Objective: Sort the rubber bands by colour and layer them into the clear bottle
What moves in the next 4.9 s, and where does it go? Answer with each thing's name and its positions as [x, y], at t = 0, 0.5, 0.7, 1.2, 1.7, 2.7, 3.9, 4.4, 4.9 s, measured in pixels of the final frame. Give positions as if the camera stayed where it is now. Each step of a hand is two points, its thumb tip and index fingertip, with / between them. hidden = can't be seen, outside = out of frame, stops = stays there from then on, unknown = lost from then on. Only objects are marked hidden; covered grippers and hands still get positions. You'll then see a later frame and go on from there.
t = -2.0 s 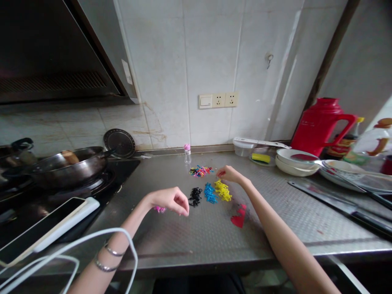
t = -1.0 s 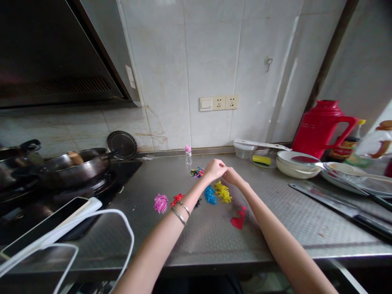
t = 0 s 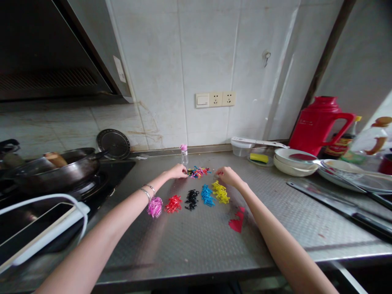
blue rubber band: [187, 175] [187, 172] [186, 171] [211, 183] hidden hidden hidden hidden hidden
pink rubber band: hidden hidden hidden hidden hidden hidden [193, 176] [184, 176] [153, 199]
left hand: [188, 176]/[187, 176] [186, 173]/[187, 175] [185, 171]/[186, 173] [209, 183]/[210, 185] [204, 181]/[205, 181] [185, 167]/[186, 170] [193, 178]/[192, 179] [183, 176]/[183, 177] [153, 200]/[153, 200]
right hand: [222, 175]/[216, 176] [222, 176]/[217, 176] [222, 176]/[217, 177] [221, 174]/[216, 174] [220, 173]/[215, 173] [212, 173]/[212, 174] [211, 176]/[211, 178] stops

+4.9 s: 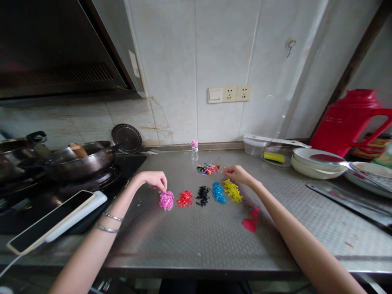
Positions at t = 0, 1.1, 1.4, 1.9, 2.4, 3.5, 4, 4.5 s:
red rubber band: hidden [212, 170] [212, 168] [212, 168] [206, 169] hidden [177, 191] hidden
left hand: [165, 193]/[165, 193] [173, 174]/[173, 177] [174, 174]/[172, 177] [191, 169]/[190, 170] [200, 170]/[202, 171] [191, 171]/[189, 174] stops
right hand: [225, 173]/[224, 175] [213, 172]/[212, 172] [214, 169]/[213, 170] [215, 168]/[213, 169] [210, 170]/[207, 172] unknown

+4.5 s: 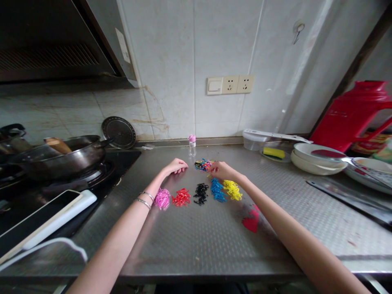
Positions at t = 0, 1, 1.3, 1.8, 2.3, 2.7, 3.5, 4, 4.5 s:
yellow rubber band: [209, 175] [226, 171] hidden hidden hidden hidden hidden hidden hidden
blue rubber band: hidden hidden hidden hidden [197, 168] [195, 167] [214, 179] hidden hidden
left hand: [187, 167]/[188, 169] [187, 166]/[188, 168] [188, 167]/[188, 168] [194, 165]/[193, 164] [196, 168]/[196, 169] [194, 167]/[195, 169] [215, 178]/[215, 181] [210, 178]/[211, 177] [186, 163]/[186, 165]
right hand: [213, 173]/[208, 173] [230, 171]/[227, 171] stops

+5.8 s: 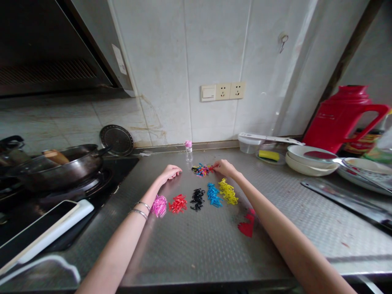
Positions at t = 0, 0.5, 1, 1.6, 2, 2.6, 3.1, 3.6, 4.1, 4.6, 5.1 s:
red rubber band: [211, 168] [215, 167] [198, 173] [182, 189] hidden hidden hidden hidden hidden hidden hidden
pink rubber band: hidden hidden hidden hidden hidden [198, 175] [185, 175] [158, 194] [157, 196] hidden hidden
red rubber band: hidden hidden hidden hidden hidden [217, 168] [215, 168] [215, 170] [214, 167] [179, 187] hidden
left hand: [182, 170]/[181, 173] [182, 171]/[182, 173] [182, 171]/[180, 174] [183, 171]/[180, 174] [195, 173]/[196, 174] [198, 175]/[198, 177] [183, 175]/[182, 176] [155, 193]/[155, 194] [156, 194]/[157, 193] [170, 172]/[169, 172] [180, 172]/[181, 172]
right hand: [215, 169]/[213, 169] [220, 166]/[217, 167] [202, 173]/[198, 173] [187, 189]/[182, 191] [211, 163]/[208, 163] [221, 168]/[218, 168] [221, 169]/[217, 168] [220, 171]/[215, 169] [219, 170]/[215, 168] [186, 186]/[179, 187] [192, 176]/[185, 175]

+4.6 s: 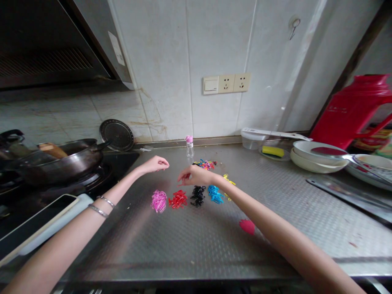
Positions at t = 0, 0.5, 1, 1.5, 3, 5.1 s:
left hand: [170, 167]/[169, 168] [180, 168]/[181, 168] [196, 169]/[196, 168] [196, 167]/[196, 167] [198, 169]/[198, 171] [195, 167]/[197, 168]
right hand: [186, 182]/[178, 183] [192, 172]/[185, 171] [217, 162]/[214, 162] [219, 163]/[215, 163] [204, 167]/[204, 170] [199, 161]/[196, 163]

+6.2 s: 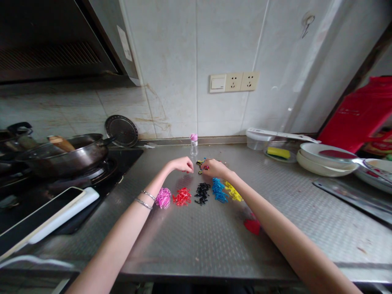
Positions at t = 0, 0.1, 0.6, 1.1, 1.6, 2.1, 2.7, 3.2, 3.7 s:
yellow rubber band: hidden hidden [201, 170] [203, 169] [228, 172] hidden hidden hidden hidden
black rubber band: [200, 173] [200, 173] [200, 173] [200, 173] [200, 173] [200, 173] [201, 172] [201, 169] [209, 187]
left hand: [192, 173]/[192, 175] [191, 173]/[192, 175] [193, 174]/[193, 176] [193, 174]/[193, 175] [193, 173]/[194, 175] [197, 171]/[198, 171] [200, 173]/[201, 174] [201, 170]/[201, 173] [207, 187]/[208, 188]
right hand: [205, 171]/[201, 170] [203, 172]/[201, 171] [204, 171]/[202, 173] [206, 168]/[204, 169] [231, 171]/[228, 173] [234, 170]/[232, 171] [237, 173]/[235, 174] stops

